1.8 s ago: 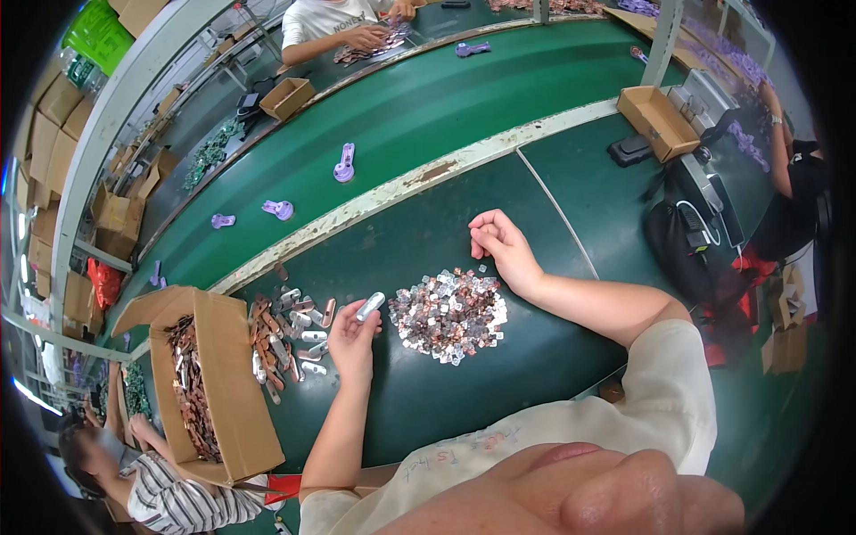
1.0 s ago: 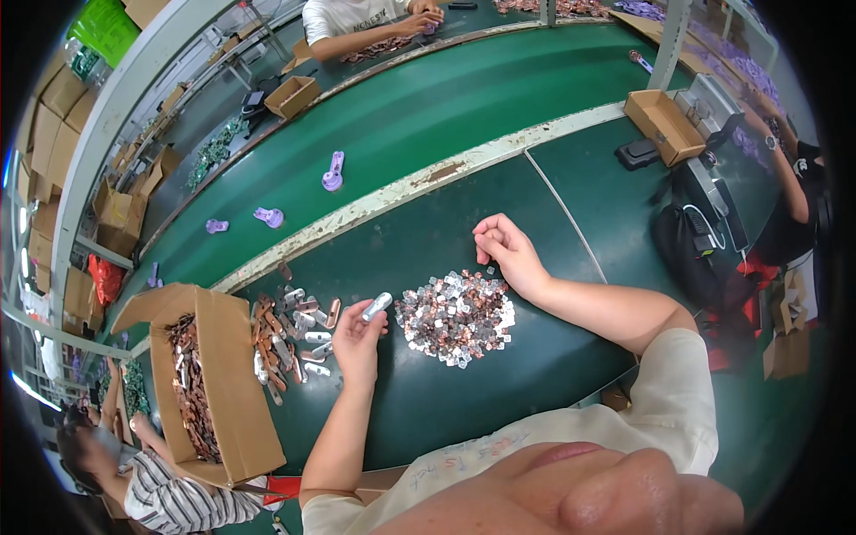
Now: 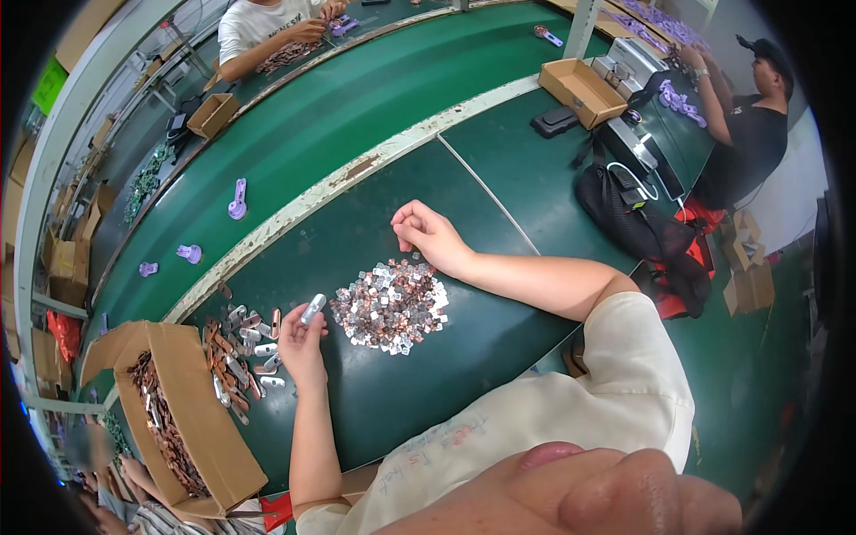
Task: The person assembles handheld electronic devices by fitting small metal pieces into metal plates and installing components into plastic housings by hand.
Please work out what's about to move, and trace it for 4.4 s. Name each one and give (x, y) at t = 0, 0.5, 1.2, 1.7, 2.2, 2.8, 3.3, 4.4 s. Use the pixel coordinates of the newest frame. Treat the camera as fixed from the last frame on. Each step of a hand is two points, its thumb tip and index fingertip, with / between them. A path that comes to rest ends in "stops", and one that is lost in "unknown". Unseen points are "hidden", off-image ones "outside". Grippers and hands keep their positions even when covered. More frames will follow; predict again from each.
oblong silver metal plate: (313, 309) (312, 304) (314, 303) (317, 303) (313, 300) (310, 290) (312, 290) (318, 298)
left hand: (319, 316)/(307, 305) (318, 312)/(308, 301) (321, 310)/(310, 300) (324, 312)/(312, 301) (320, 307)/(309, 297) (319, 295)/(308, 285) (321, 293)/(309, 284) (325, 306)/(315, 296)
right hand: (397, 228)/(396, 226) (394, 227)/(394, 224) (394, 228)/(395, 225) (394, 231)/(394, 229) (439, 432)/(441, 422) (474, 450)/(460, 440) (464, 429)/(455, 424) (373, 138)/(379, 147)

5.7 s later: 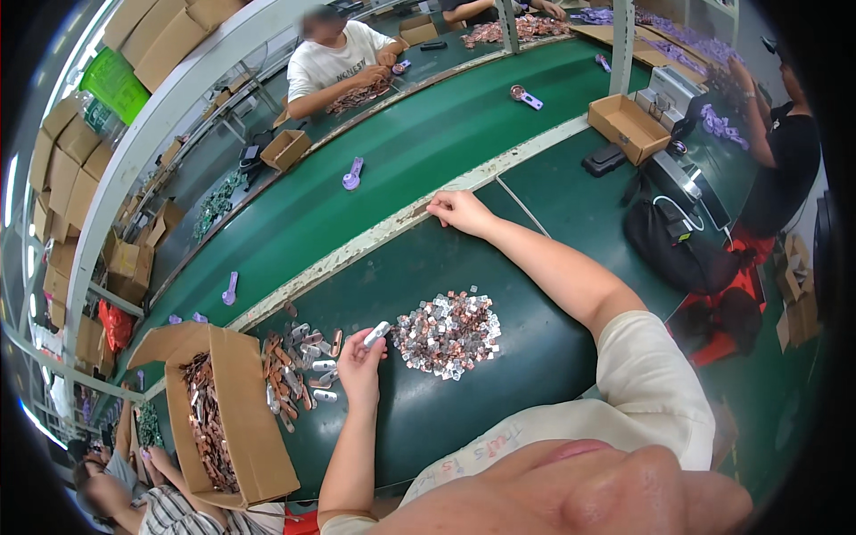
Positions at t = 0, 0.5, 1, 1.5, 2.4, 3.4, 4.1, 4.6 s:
oblong silver metal plate: (377, 333) (375, 336) (376, 332) (377, 337) (430, 376) hidden hidden hidden
purple plastic housing: (527, 98) (527, 98) (527, 98) (448, 136) (448, 350) (451, 381) (407, 383) hidden
left hand: (382, 342)/(372, 330) (381, 342)/(372, 332) (382, 338)/(373, 328) (382, 345)/(373, 335) (435, 393)/(423, 369) (437, 399)/(423, 375) (429, 389)/(413, 379) (350, 351)/(340, 344)
right hand: (429, 209)/(436, 213) (430, 213)/(434, 215) (472, 136)/(481, 115) (489, 125)/(496, 115) (496, 336)/(479, 309) (469, 383)/(445, 362) (451, 377)/(439, 356) (388, 196)/(395, 189)

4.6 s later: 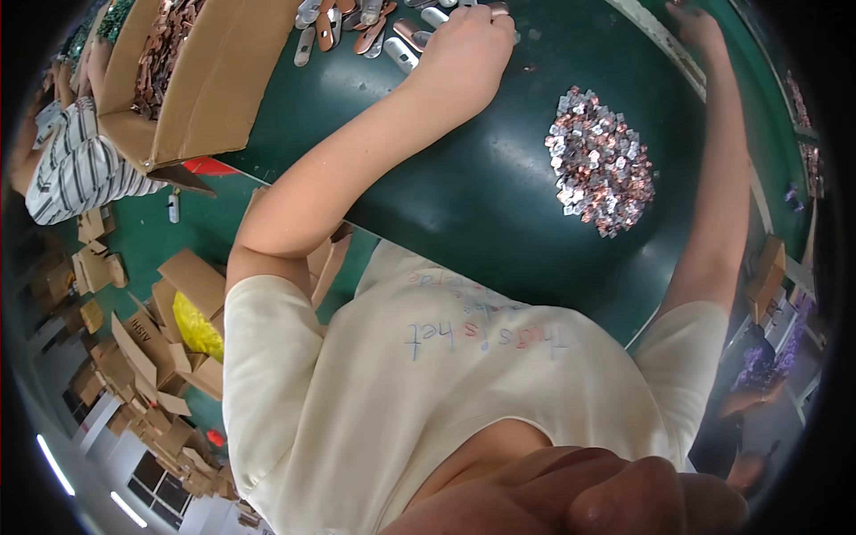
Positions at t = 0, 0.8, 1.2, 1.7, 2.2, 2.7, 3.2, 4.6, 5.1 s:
oblong silver metal plate: (500, 13) (525, 102) (515, 112) (557, 136) (601, 182) (594, 172) (555, 145) (569, 59) (564, 63)
small square metal piece: hidden hidden hidden (615, 159) (616, 185) (602, 175) hidden hidden hidden
left hand: (504, 45)/(500, 26) (513, 106)/(517, 91) (502, 120)/(505, 97) (551, 142)/(554, 122) (591, 196)/(606, 165) (583, 188)/(588, 155) (543, 159)/(549, 128) (565, 71)/(564, 54) (560, 73)/(563, 54)
right hand: (671, 12)/(679, 17) (599, 139)/(599, 124) (561, 123)/(561, 111) (623, 173)/(614, 147) (627, 204)/(629, 182) (618, 193)/(612, 157) (697, 106)/(697, 98) outside (599, 531)/(586, 504)

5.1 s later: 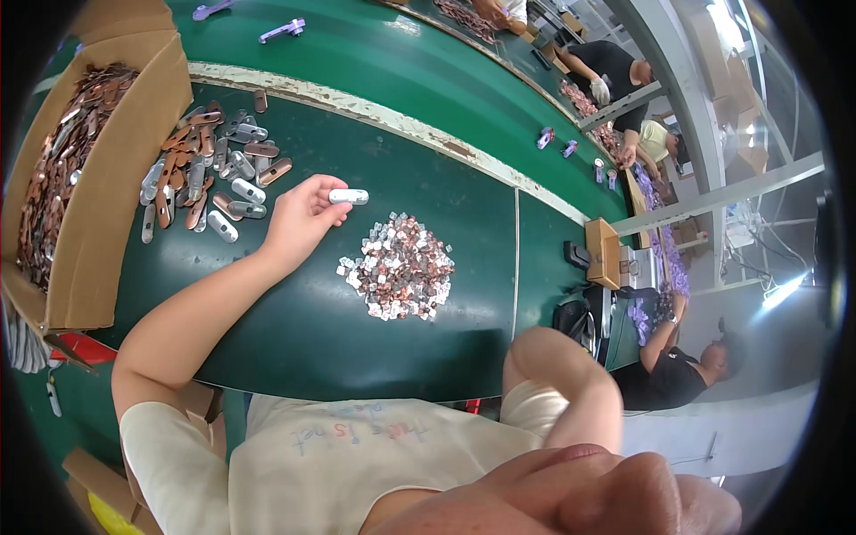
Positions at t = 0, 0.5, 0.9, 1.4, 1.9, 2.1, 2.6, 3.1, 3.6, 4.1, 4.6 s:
oblong silver metal plate: (348, 197) (351, 194) (349, 196) (344, 193) (353, 217) (370, 240) hidden hidden hidden hidden hidden
purple plastic housing: (546, 138) (546, 138) (546, 138) (546, 149) (497, 228) (499, 229) (401, 281) (385, 285) (343, 267) hidden hidden
left hand: (346, 207)/(345, 190) (349, 206)/(348, 189) (346, 206)/(344, 188) (340, 205)/(338, 187) (347, 227)/(345, 205) (359, 257)/(360, 228) (376, 302)/(385, 261) (378, 297)/(375, 274) (359, 285)/(349, 261) (249, 208)/(248, 198) (314, 243)/(311, 220)
right hand: (592, 497)/(553, 491) (600, 482)/(559, 470) (509, 130)/(522, 123) (549, 137)/(550, 146) (487, 253)/(500, 224) (495, 242)/(500, 228) (430, 296)/(430, 265) (410, 301)/(410, 272) (391, 286)/(396, 261) (439, 108)/(456, 99) (375, 236)/(379, 229)

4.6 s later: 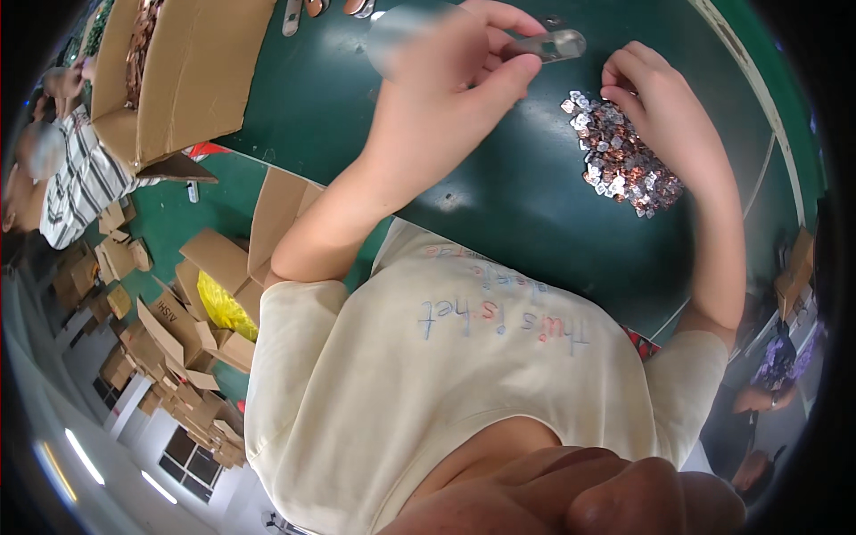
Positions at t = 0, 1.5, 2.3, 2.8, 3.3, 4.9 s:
oblong silver metal plate: (546, 47) (601, 110) (642, 137) (603, 96) (570, 91) hidden
small square metal piece: hidden (609, 112) (653, 131) hidden hidden hidden
left hand: (536, 67)/(536, 34) (587, 119)/(595, 85) (625, 152)/(631, 124) (597, 117)/(600, 73) (562, 107)/(562, 75) (605, 189)/(611, 148)
right hand: (615, 87)/(621, 81) (661, 150)/(649, 120) (661, 152)/(663, 104) (676, 95)/(654, 52) unknown

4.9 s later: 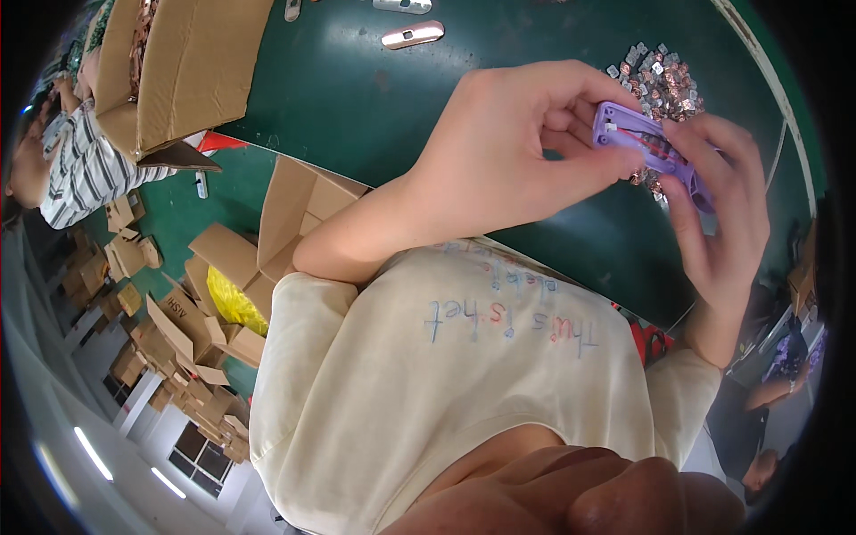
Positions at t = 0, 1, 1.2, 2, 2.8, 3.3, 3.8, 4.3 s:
oblong silver metal plate: (412, 35) (420, 41) (433, 22) (528, 57) (596, 82) (593, 36) (568, 35) (574, 35)
left hand: (623, 158)/(626, 115) (435, 51)/(427, 33) (436, 40)/(434, 23) (545, 59)/(550, 30) (593, 88)/(589, 66) (575, 62)/(578, 27) (554, 61)/(549, 36) (556, 61)/(550, 34)

